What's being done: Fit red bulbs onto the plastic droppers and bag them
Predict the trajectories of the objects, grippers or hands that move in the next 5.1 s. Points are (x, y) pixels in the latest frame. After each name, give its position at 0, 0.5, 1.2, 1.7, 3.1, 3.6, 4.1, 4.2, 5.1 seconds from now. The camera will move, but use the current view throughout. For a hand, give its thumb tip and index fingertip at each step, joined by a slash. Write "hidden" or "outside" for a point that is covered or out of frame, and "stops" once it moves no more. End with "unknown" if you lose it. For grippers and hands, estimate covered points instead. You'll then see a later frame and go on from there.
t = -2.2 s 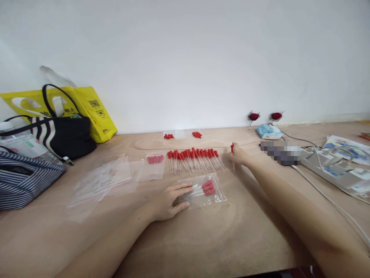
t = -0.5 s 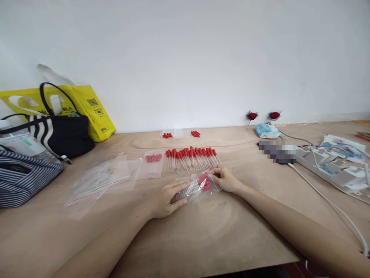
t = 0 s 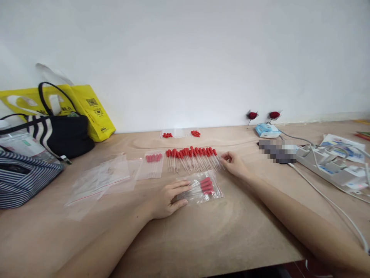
clear zip bag: (198, 188) (198, 188) (199, 188) (199, 189) (200, 189) (203, 180) (188, 182) (185, 182) (147, 165)
red-bulb dropper: (219, 158) (224, 156) (223, 165) (202, 180) (197, 184) hidden hidden hidden hidden
left hand: (186, 202)/(194, 189) (186, 203)/(194, 190) (186, 201)/(192, 183) (186, 201)/(191, 183) (185, 202)/(193, 188) (182, 186)/(180, 172) (188, 178)/(193, 177) (185, 177)/(190, 178) (125, 166)/(113, 163)
right hand: (221, 160)/(221, 160) (218, 152)/(219, 144) (224, 163)/(230, 157) (214, 173)/(215, 170) (208, 179)/(213, 180) (215, 168)/(218, 172) (205, 177)/(206, 181) (204, 181)/(207, 182) (208, 185)/(208, 180)

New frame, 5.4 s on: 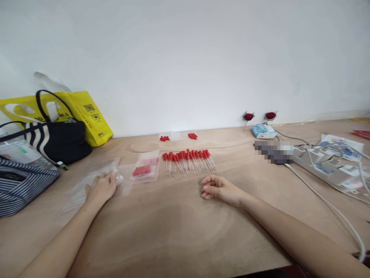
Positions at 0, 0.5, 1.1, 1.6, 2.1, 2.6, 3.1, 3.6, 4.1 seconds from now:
clear zip bag: (101, 179) (189, 203) (195, 209) (189, 196) (189, 195) (194, 193) stops
red-bulb dropper: (212, 160) (212, 160) (212, 160) (210, 159) (214, 156) (222, 172) (210, 180) (195, 198) (197, 197)
left hand: (114, 172)/(114, 173) (191, 205)/(186, 185) (193, 219)/(203, 201) (194, 212)/(199, 192) (194, 211)/(196, 191) (187, 204)/(194, 189) (190, 208)/(195, 188) (191, 207)/(195, 188) (187, 204)/(191, 191)
right hand: (203, 189)/(204, 185) (208, 178)/(208, 179) (215, 171)/(216, 174) (206, 157)/(211, 152) (213, 154)/(215, 147) (222, 166)/(227, 160) (218, 171)/(220, 171) (209, 192)/(208, 191) (205, 154)/(209, 151)

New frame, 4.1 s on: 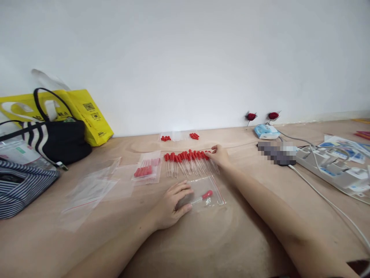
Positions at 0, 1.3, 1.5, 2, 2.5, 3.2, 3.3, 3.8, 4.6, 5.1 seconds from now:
red-bulb dropper: (213, 159) (217, 179) (213, 182) (228, 173) (205, 190) (199, 194) (199, 194) (199, 194) hidden hidden
red-bulb dropper: hidden (216, 162) (216, 162) (216, 162) (216, 162) (215, 160) (216, 160) (230, 171) (203, 192) (200, 191)
left hand: (190, 206)/(194, 193) (190, 211)/(196, 189) (190, 212)/(195, 188) (190, 211)/(195, 188) (190, 212)/(197, 189) (187, 208)/(196, 194) (187, 212)/(196, 198) stops
right hand: (207, 154)/(211, 151) (227, 166)/(228, 168) (226, 168)/(226, 169) (238, 162)/(240, 165) (217, 182)/(218, 182) (212, 156)/(216, 152) (209, 155)/(213, 150) (232, 164)/(235, 157) (214, 185)/(213, 183) (216, 173)/(220, 183)

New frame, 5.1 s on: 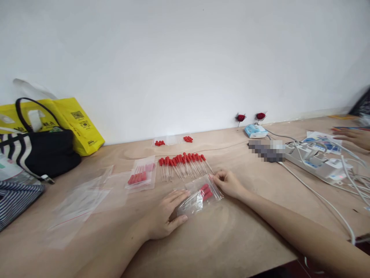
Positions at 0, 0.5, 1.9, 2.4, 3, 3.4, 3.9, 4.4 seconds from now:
red-bulb dropper: (207, 164) (210, 162) (196, 191) (197, 194) (197, 194) (197, 194) (197, 194) hidden
red-bulb dropper: hidden hidden (204, 165) (204, 165) (205, 164) (210, 164) (223, 173) (209, 182)
right hand: (211, 175)/(216, 184) (207, 158)/(208, 152) (208, 182)/(206, 181) (212, 180)/(215, 186) (200, 158)/(199, 158) (210, 153)/(211, 154) (229, 159)/(229, 160) (219, 172)/(221, 172)

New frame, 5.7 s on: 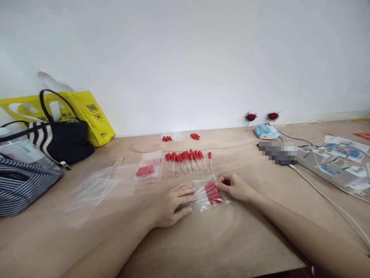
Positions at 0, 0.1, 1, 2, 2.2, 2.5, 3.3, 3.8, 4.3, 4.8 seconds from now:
clear zip bag: (206, 194) (206, 194) hidden (230, 157) stops
clear zip bag: (95, 190) (95, 190) (101, 187) (198, 213) (196, 204) (195, 196) (202, 195) stops
red-bulb dropper: (210, 161) (210, 161) (210, 161) (210, 161) (210, 161) (210, 161) (210, 161) (217, 169) (226, 178) (205, 193)
left hand: (191, 210)/(200, 198) (191, 210)/(201, 198) (106, 196)/(104, 198) (188, 220)/(197, 197) (196, 222)/(201, 195) (199, 210)/(199, 190) (193, 205)/(200, 188) (194, 205)/(200, 188) (194, 203)/(198, 187) (196, 205)/(200, 187)

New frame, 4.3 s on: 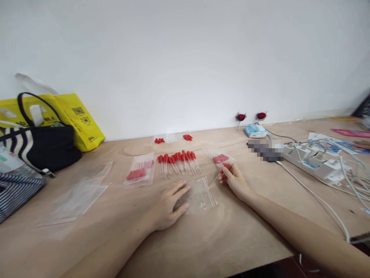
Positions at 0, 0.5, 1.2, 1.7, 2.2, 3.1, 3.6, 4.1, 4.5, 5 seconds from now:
red-bulb dropper: (217, 178) (196, 194) stops
red-bulb dropper: (197, 162) (197, 162) (197, 162) (200, 160) (219, 176) (196, 196) stops
red-bulb dropper: hidden hidden hidden (197, 163) (197, 163) (197, 163) (197, 163) (199, 160) (221, 166) (212, 177)
right hand: (222, 166)/(223, 165) (207, 192)/(208, 188) (196, 154)/(194, 154) (199, 146)/(199, 151) (227, 160)/(226, 165) (208, 197)/(209, 193) (201, 159)/(202, 159) (195, 157)/(197, 158) (221, 159)/(222, 154) (217, 169)/(219, 169)

